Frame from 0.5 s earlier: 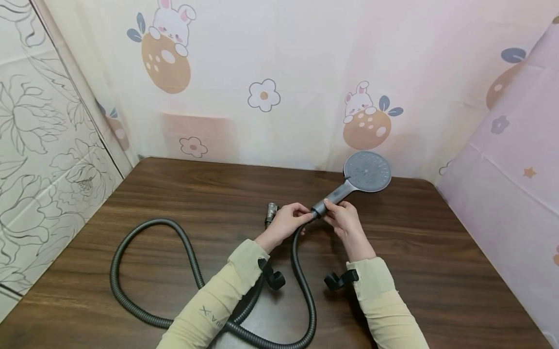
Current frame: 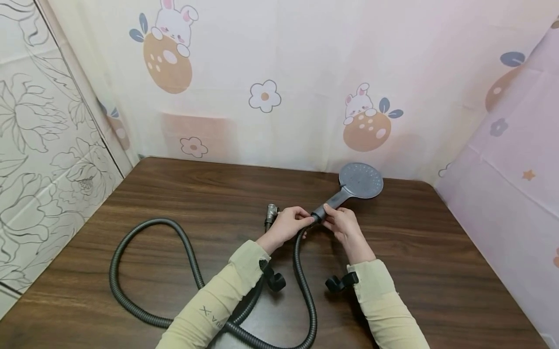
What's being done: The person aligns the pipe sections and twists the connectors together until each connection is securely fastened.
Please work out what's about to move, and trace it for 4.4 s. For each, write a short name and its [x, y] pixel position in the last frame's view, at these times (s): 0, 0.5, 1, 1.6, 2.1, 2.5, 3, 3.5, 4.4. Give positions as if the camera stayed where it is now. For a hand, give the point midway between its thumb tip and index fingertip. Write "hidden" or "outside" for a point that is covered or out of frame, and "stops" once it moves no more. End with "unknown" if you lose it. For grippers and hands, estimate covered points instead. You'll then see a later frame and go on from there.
left hand: [322, 220] [322, 220] [324, 221] [324, 223] [323, 224] [323, 224] [324, 224] [324, 227] [327, 234]

